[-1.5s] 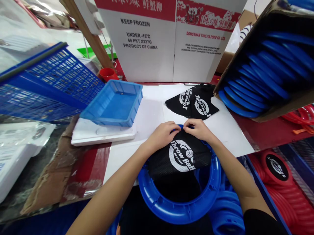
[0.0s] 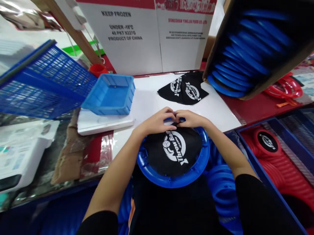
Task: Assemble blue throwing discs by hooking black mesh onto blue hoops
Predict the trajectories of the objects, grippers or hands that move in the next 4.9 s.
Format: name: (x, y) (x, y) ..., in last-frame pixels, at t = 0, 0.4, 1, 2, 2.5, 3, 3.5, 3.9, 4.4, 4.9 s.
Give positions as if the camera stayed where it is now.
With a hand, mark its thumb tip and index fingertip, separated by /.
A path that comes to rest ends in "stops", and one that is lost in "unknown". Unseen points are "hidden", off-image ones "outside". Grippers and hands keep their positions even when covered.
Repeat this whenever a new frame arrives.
blue plastic hoop: (173, 153) (173, 147) (170, 145) (169, 148) (166, 145) (165, 147) (168, 149) (168, 150) (169, 157) (169, 157)
black mesh with white Throw Ball logo: (174, 148) (172, 144) (170, 141) (169, 143) (168, 140) (167, 142) (169, 144) (169, 144) (170, 149) (169, 150)
left hand: (177, 126)/(176, 121) (173, 122)/(171, 122) (130, 172)/(130, 184) (199, 165)/(202, 164) (194, 166)/(204, 159) (195, 196)/(200, 188) (171, 123)/(170, 120) (166, 113)/(167, 115) (168, 118)/(167, 120) (165, 118)/(165, 121)
right hand: (177, 125)/(179, 124) (175, 118)/(177, 116) (175, 116)/(176, 114) (176, 117)/(178, 115) (175, 117)/(177, 115) (173, 118)/(175, 116) (173, 117)/(175, 116) (173, 115)/(174, 116) (170, 115)/(171, 117) (170, 116)/(170, 118)

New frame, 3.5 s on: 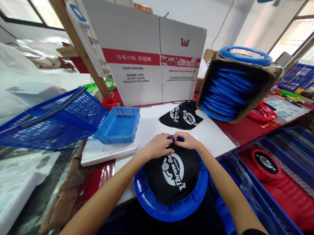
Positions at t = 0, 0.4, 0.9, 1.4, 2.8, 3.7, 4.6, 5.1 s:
blue plastic hoop: (171, 178) (172, 178) (173, 186) (173, 187) (174, 170) stops
black mesh with white Throw Ball logo: (172, 172) (172, 171) (173, 177) (173, 178) (174, 164) stops
left hand: (173, 149)/(172, 145) (168, 139)/(169, 141) (170, 143)/(169, 146) (167, 144)/(167, 146) (158, 141)/(160, 142) (157, 140)/(159, 139) (150, 144)/(152, 146) (151, 145)/(152, 144)
right hand: (175, 143)/(176, 142) (175, 140)/(176, 142) (172, 141)/(173, 143) (172, 142)/(172, 144) (172, 143)/(167, 138) (172, 140)/(171, 139) (173, 135)/(173, 136) (173, 134)/(172, 136)

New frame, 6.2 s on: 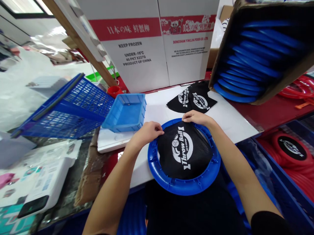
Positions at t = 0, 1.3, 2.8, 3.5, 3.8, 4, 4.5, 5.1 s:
left hand: (162, 132)/(162, 134) (163, 128)/(165, 132) (171, 126)/(175, 126) (170, 125)/(173, 125) (169, 125)/(172, 124) (169, 125)/(171, 124) (167, 126)/(172, 128) (170, 128)/(172, 128)
right hand: (183, 121)/(182, 122) (181, 129)/(180, 127) (181, 121)/(180, 124) (182, 122)/(177, 124) (176, 124)/(176, 126) stops

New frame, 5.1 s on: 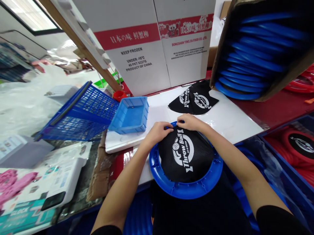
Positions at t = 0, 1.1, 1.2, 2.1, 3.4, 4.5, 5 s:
blue plastic hoop: (186, 159) (185, 157) (187, 156) (191, 157) (185, 172) (190, 173) (189, 175)
black mesh with white Throw Ball logo: (185, 153) (184, 152) (186, 150) (189, 152) (184, 166) (186, 166) (186, 169)
left hand: (172, 129)/(174, 129) (172, 127)/(175, 128) (171, 128)/(174, 129) (168, 131)/(170, 134) (181, 142)/(180, 140) (175, 136)/(176, 136) (177, 143)/(176, 144)
right hand: (178, 124)/(179, 126) (200, 145)/(200, 139) (200, 143)/(199, 135) (201, 142)/(204, 139) (192, 139)/(193, 140) (195, 132)/(196, 135) (194, 136)/(192, 137)

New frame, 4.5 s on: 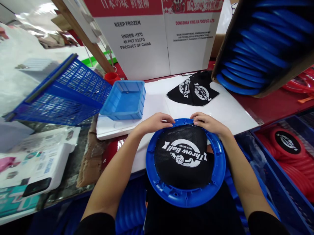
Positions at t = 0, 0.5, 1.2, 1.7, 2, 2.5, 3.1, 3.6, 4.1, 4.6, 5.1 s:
blue plastic hoop: (186, 162) (186, 164) (186, 162) (183, 159) (183, 159) (183, 159) (178, 156) stops
black mesh with white Throw Ball logo: (183, 156) (183, 158) (183, 157) (180, 152) (179, 153) (180, 153) (175, 150) stops
left hand: (173, 126)/(174, 126) (175, 133)/(173, 133) (169, 127)/(168, 129) (167, 124)/(170, 123) (166, 124)/(169, 124) (168, 124)/(168, 125) (166, 121)/(169, 121) (168, 124)/(171, 124) (171, 125)/(169, 126) (168, 120)/(169, 122) (168, 122)/(168, 123)
right hand: (193, 123)/(194, 126) (193, 127)/(190, 128) (188, 129)/(182, 128) (188, 121)/(185, 123) (187, 120)/(185, 123) (186, 120)/(185, 122) (185, 119)/(184, 122) (188, 120)/(184, 122) (180, 121)/(178, 123) (179, 120)/(180, 122) (178, 118)/(179, 120)

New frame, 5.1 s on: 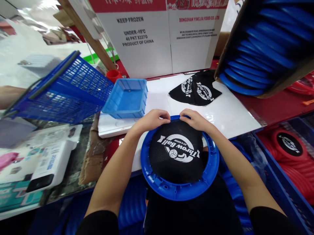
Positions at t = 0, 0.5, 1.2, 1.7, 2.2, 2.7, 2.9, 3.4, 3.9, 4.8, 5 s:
blue plastic hoop: (180, 158) (181, 160) (178, 161) (178, 160) (178, 160) (178, 165) (180, 160) (195, 151) (191, 153) stops
black mesh with white Throw Ball logo: (177, 151) (177, 153) (175, 154) (175, 154) (175, 153) (177, 158) (178, 153) (195, 148) (190, 151) stops
left hand: (169, 121)/(170, 123) (167, 124)/(170, 122) (173, 122)/(172, 125) (172, 121)/(173, 121) (170, 123)/(173, 122) (179, 127)/(179, 127) (174, 125)/(174, 121) (179, 137)/(170, 136) (184, 131)/(178, 127) (180, 128)/(177, 127) (180, 128)/(177, 128)
right hand: (180, 118)/(181, 120) (178, 120)/(179, 121) (177, 120)/(178, 122) (177, 120)/(179, 122) (178, 120)/(179, 122) (187, 122)/(186, 122) (199, 153)/(203, 148) (202, 137)/(202, 125) (206, 129)/(207, 130) (207, 124)/(207, 125) (207, 124)/(208, 125)

